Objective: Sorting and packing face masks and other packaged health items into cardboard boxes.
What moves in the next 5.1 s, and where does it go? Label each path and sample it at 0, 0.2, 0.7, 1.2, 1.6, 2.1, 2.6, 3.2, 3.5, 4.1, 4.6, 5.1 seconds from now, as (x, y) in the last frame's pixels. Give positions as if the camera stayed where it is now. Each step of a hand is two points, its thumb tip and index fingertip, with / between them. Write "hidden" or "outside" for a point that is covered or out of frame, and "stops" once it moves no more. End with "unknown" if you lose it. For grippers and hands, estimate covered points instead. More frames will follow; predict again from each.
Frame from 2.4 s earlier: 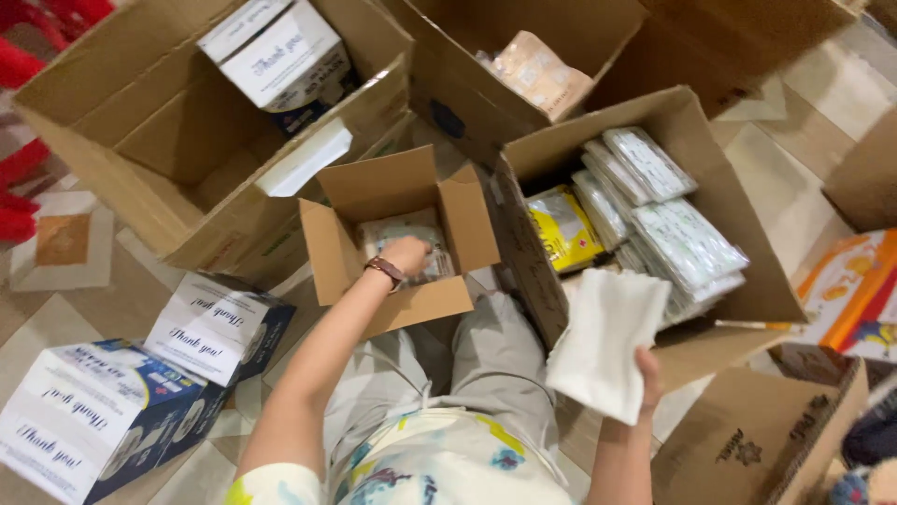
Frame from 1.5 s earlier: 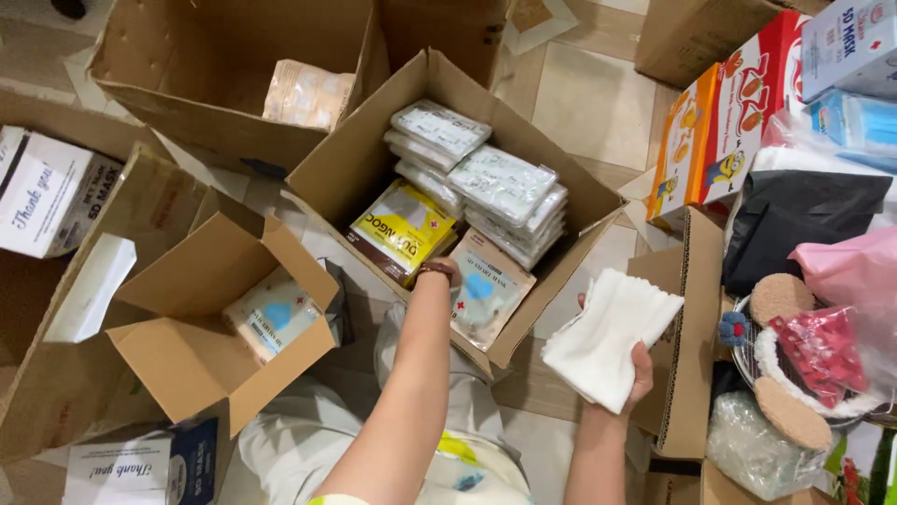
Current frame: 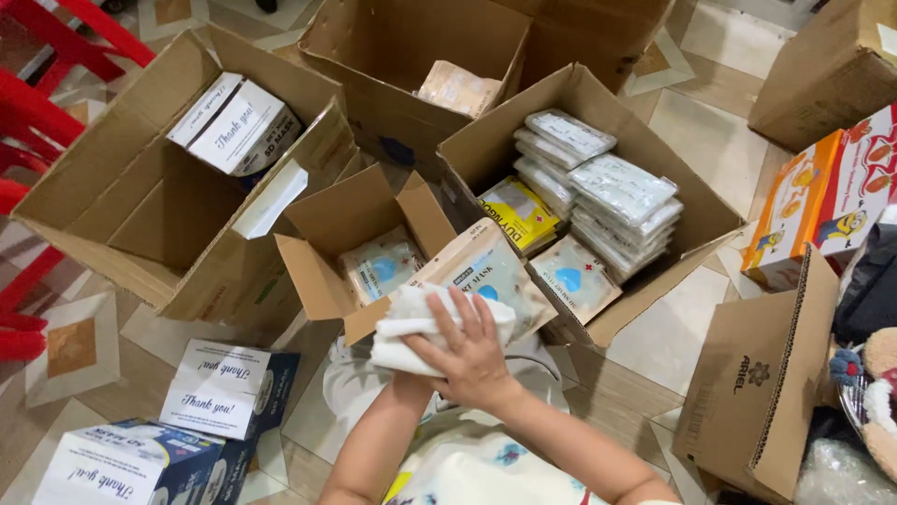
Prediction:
white wiping cloth: (428, 327) (424, 277) (457, 329) (529, 366) (485, 283) (456, 231) (497, 339) (526, 302) (525, 301) (563, 290) (680, 292) (702, 314)
beige and blue mask packet: (484, 283) (470, 316) (443, 285) (480, 293) (447, 270) (439, 285) (480, 258) (375, 264) (382, 260) (387, 272) (380, 271) (380, 271)
left hand: (416, 299)/(451, 282) (424, 282)/(447, 250) (431, 264)/(464, 243) (438, 286)/(454, 270) (412, 282)/(446, 259) (414, 292)/(448, 269) (461, 314)/(458, 263) (388, 278)/(390, 255) (396, 272)/(401, 248) (401, 297)/(410, 290) (549, 217)/(546, 212) (549, 264)/(543, 260)
right hand: (419, 366)/(408, 331) (413, 321)/(409, 274) (435, 374)/(452, 312) (526, 310)/(507, 291) (483, 320)/(495, 274) (449, 263)/(462, 218) (503, 294)/(498, 278) (540, 286)/(522, 281) (537, 282)/(523, 278) (579, 275)/(562, 268) (726, 293)/(713, 251) (753, 318)/(724, 279)

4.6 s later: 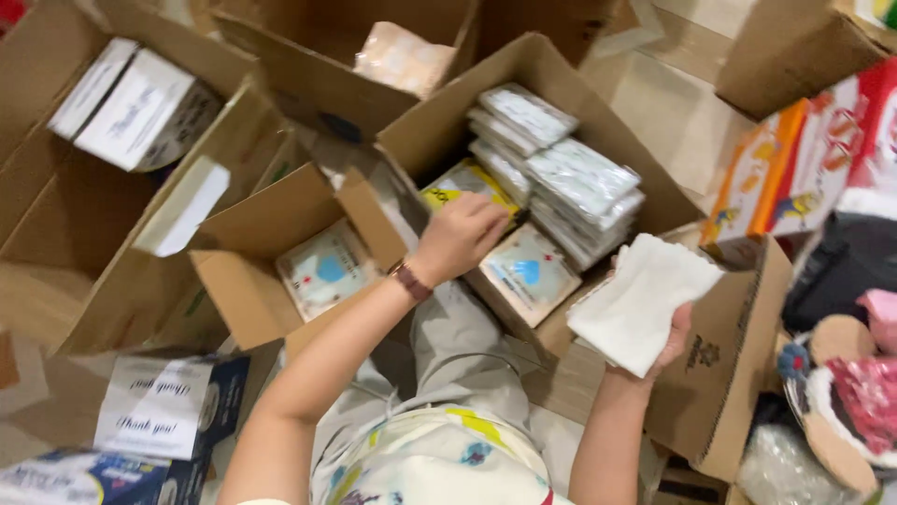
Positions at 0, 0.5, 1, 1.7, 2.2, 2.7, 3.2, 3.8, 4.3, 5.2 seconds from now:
white wiping cloth: (643, 302) (665, 319) (667, 318) (468, 282) (370, 272) (403, 333) (495, 309) (377, 289) (437, 272) (488, 308)
beige and blue mask packet: (530, 272) (526, 275) (537, 272) (446, 249) (400, 322) (372, 293) (416, 300) (397, 261) (403, 291) (327, 256)
left hand: (504, 223)/(502, 216) (513, 246)/(509, 241) (527, 253)/(508, 243) (423, 240)/(472, 225) (372, 283)/(401, 246) (373, 282)/(389, 238) (372, 297)/(391, 271) (379, 302)/(399, 274) (408, 313)/(408, 266) (344, 262)/(354, 232)
right hand: (691, 308)/(680, 256) (716, 327)/(689, 279) (717, 322)/(684, 277) (441, 316)/(473, 272) (361, 314)/(358, 263) (382, 385)/(400, 321) (466, 318)/(462, 285) (366, 330)/(362, 282) (429, 294)/(445, 256) (480, 308)/(482, 292)

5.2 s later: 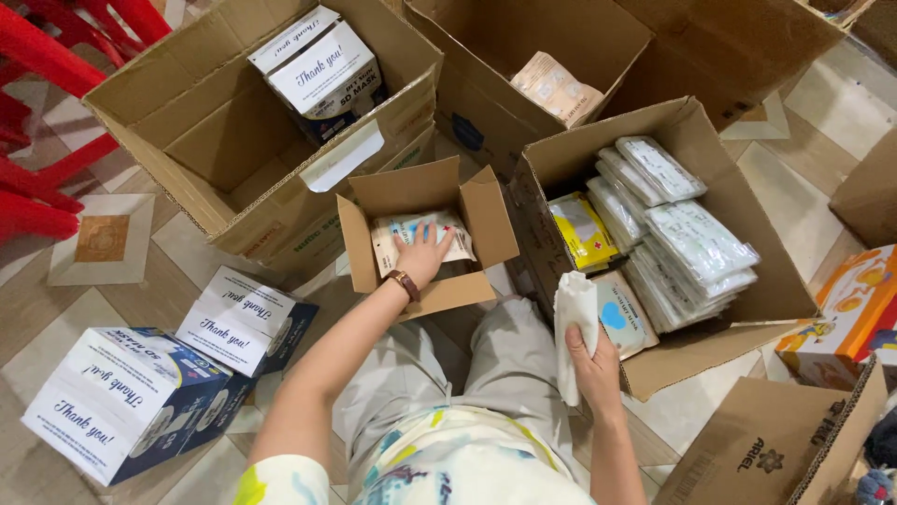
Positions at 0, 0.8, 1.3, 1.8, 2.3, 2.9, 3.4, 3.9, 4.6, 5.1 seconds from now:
white wiping cloth: (576, 331) (648, 336) (721, 372) (715, 372) (717, 374) (693, 326) (482, 330) (530, 272) (574, 353) (504, 310)
beige and blue mask packet: (621, 314) (621, 314) (621, 314) (592, 319) (602, 320) (662, 299) (539, 298) (487, 303) (516, 312) (524, 280)
left hand: (433, 252)/(451, 228) (456, 269)/(435, 276) (654, 275)/(646, 268) (581, 288)/(577, 285) (575, 294)/(568, 291) (649, 301)/(656, 300) (489, 280)/(528, 276) (467, 270)/(510, 252) (480, 282)/(496, 262) (475, 287)/(510, 273)
right hand: (571, 328)/(570, 316) (673, 331)/(663, 315) (766, 381)/(742, 357) (761, 383)/(737, 349) (765, 387)/(736, 353) (694, 325)/(690, 315) (457, 363)/(459, 326) (502, 296)/(531, 259) (558, 351)/(555, 308) (488, 347)/(509, 307)

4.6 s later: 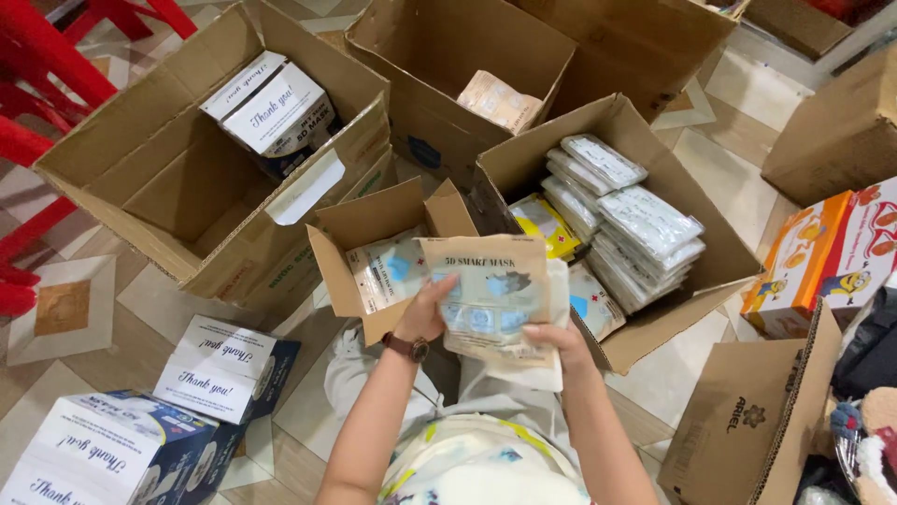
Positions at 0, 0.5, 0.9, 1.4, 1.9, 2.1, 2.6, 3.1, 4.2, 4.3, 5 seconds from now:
white wiping cloth: (549, 330) (479, 297) (526, 236) (546, 298) (577, 303) (580, 300) (662, 308) (676, 326) (688, 318) (661, 290) (425, 289)
beige and blue mask packet: (491, 299) (494, 267) (495, 294) (439, 212) (394, 248) (398, 258) (392, 260) (382, 265) stops
beige and blue mask packet: (593, 302) (593, 302) (593, 302) (593, 302) (593, 302) (593, 302) (593, 302) (593, 302) (597, 271) (612, 263) (468, 316)
left hand: (454, 277)/(467, 258) (449, 281)/(480, 265) (484, 303)/(491, 282) (420, 255)/(421, 206) (409, 260)/(420, 233) (420, 273)/(423, 239) (434, 277)/(426, 270) (594, 253)/(590, 253) (602, 256)/(588, 251) (602, 256)/(602, 236) (408, 289)/(433, 260)
right hand: (535, 329)/(526, 291) (469, 335)/(482, 293) (515, 255)/(547, 216) (547, 294)/(540, 287) (594, 293)/(586, 283) (597, 291)/(585, 281) (695, 299)/(683, 281) (704, 327)/(691, 311) (705, 315)/(694, 309) (656, 290)/(663, 282) (406, 336)/(401, 291)

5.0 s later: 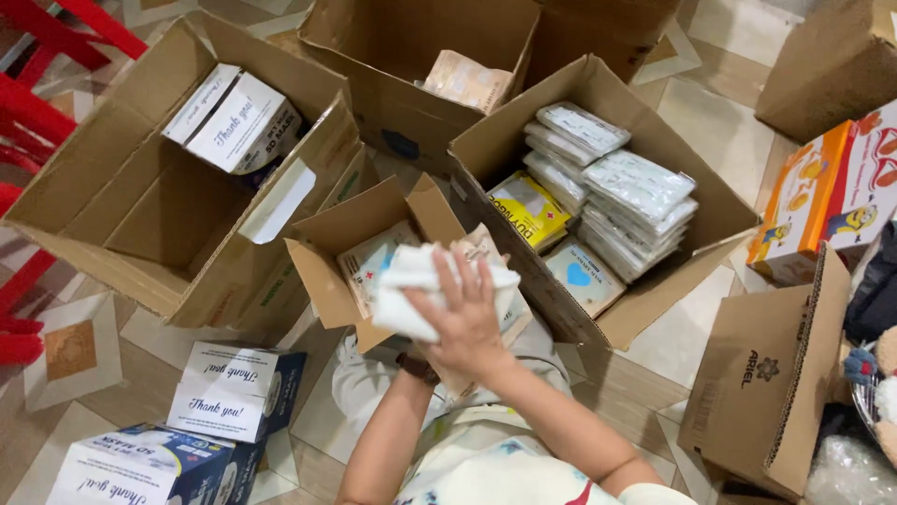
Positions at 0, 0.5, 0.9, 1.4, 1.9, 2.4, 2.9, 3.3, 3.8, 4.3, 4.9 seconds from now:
white wiping cloth: (428, 289) (445, 329) (539, 292) (469, 291) (474, 237) (491, 314) (556, 294) (586, 281) (570, 284) (603, 305) (683, 295)
beige and blue mask packet: (476, 309) (425, 280) (466, 301) (441, 274) (459, 291) (430, 226) (393, 259) (397, 263) (391, 270) stops
left hand: (413, 289)/(434, 257) (417, 271)/(432, 237) (419, 283)/(426, 249) (419, 289)/(448, 269) (445, 299)/(464, 266) (443, 276)/(425, 221) (410, 268)/(417, 239) (437, 284)/(432, 265) (481, 280)/(477, 255) (561, 316)/(573, 281) (554, 264)/(548, 261)
right hand: (414, 338)/(403, 294) (422, 378)/(434, 317) (507, 324)/(502, 297) (484, 297)/(495, 253) (471, 257)/(481, 220) (500, 304)/(496, 290) (570, 283)/(567, 272) (604, 270)/(602, 254) (585, 284)/(574, 271) (605, 316)/(601, 271) (726, 282)/(682, 258)

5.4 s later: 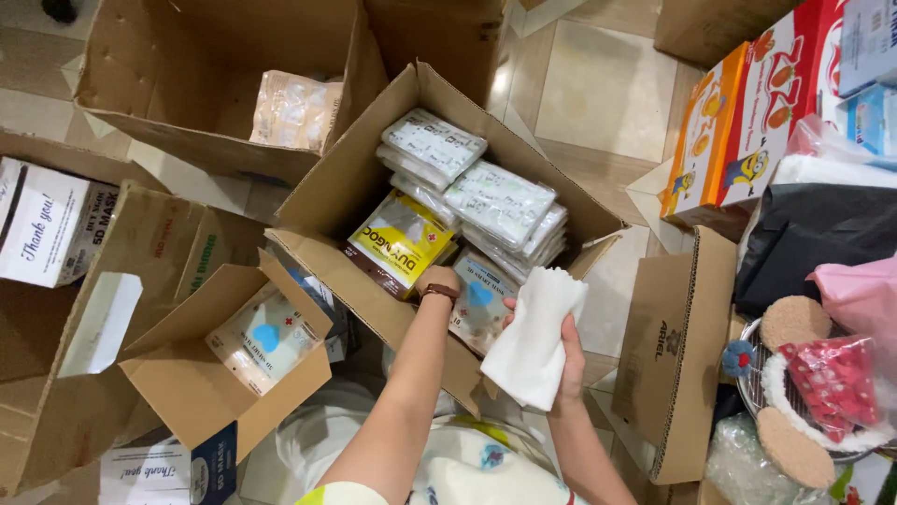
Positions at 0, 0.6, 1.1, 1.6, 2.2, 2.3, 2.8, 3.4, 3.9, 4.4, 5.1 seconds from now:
white wiping cloth: (535, 337) (541, 339) (552, 331) (385, 367) (285, 372) (300, 387) (354, 397) (302, 406) (270, 354) (363, 382) (408, 359)
beige and blue mask packet: (482, 297) (484, 304) (476, 319) (364, 397) outside outside (183, 502) (187, 502) outside (157, 420) (221, 374)
left hand: (449, 275)/(446, 276) (467, 285)/(450, 280) (477, 285)/(470, 286) (352, 340)/(396, 312) (249, 451)/(300, 381) (240, 457)/(294, 385) (280, 414)/(264, 365) (251, 408)/(283, 366) (251, 427)/(277, 377) (276, 370)/(276, 352) (290, 344)/(301, 310)
right hand: (569, 314)/(530, 288) (582, 321)/(537, 290) (579, 330)/(549, 293) (380, 413)/(385, 370) (283, 401)/(278, 355) (298, 422)/(294, 372) (364, 443)/(357, 395) (315, 441)/(304, 402) (276, 379)/(266, 338) (367, 387)/(367, 360) (415, 355)/(415, 332)

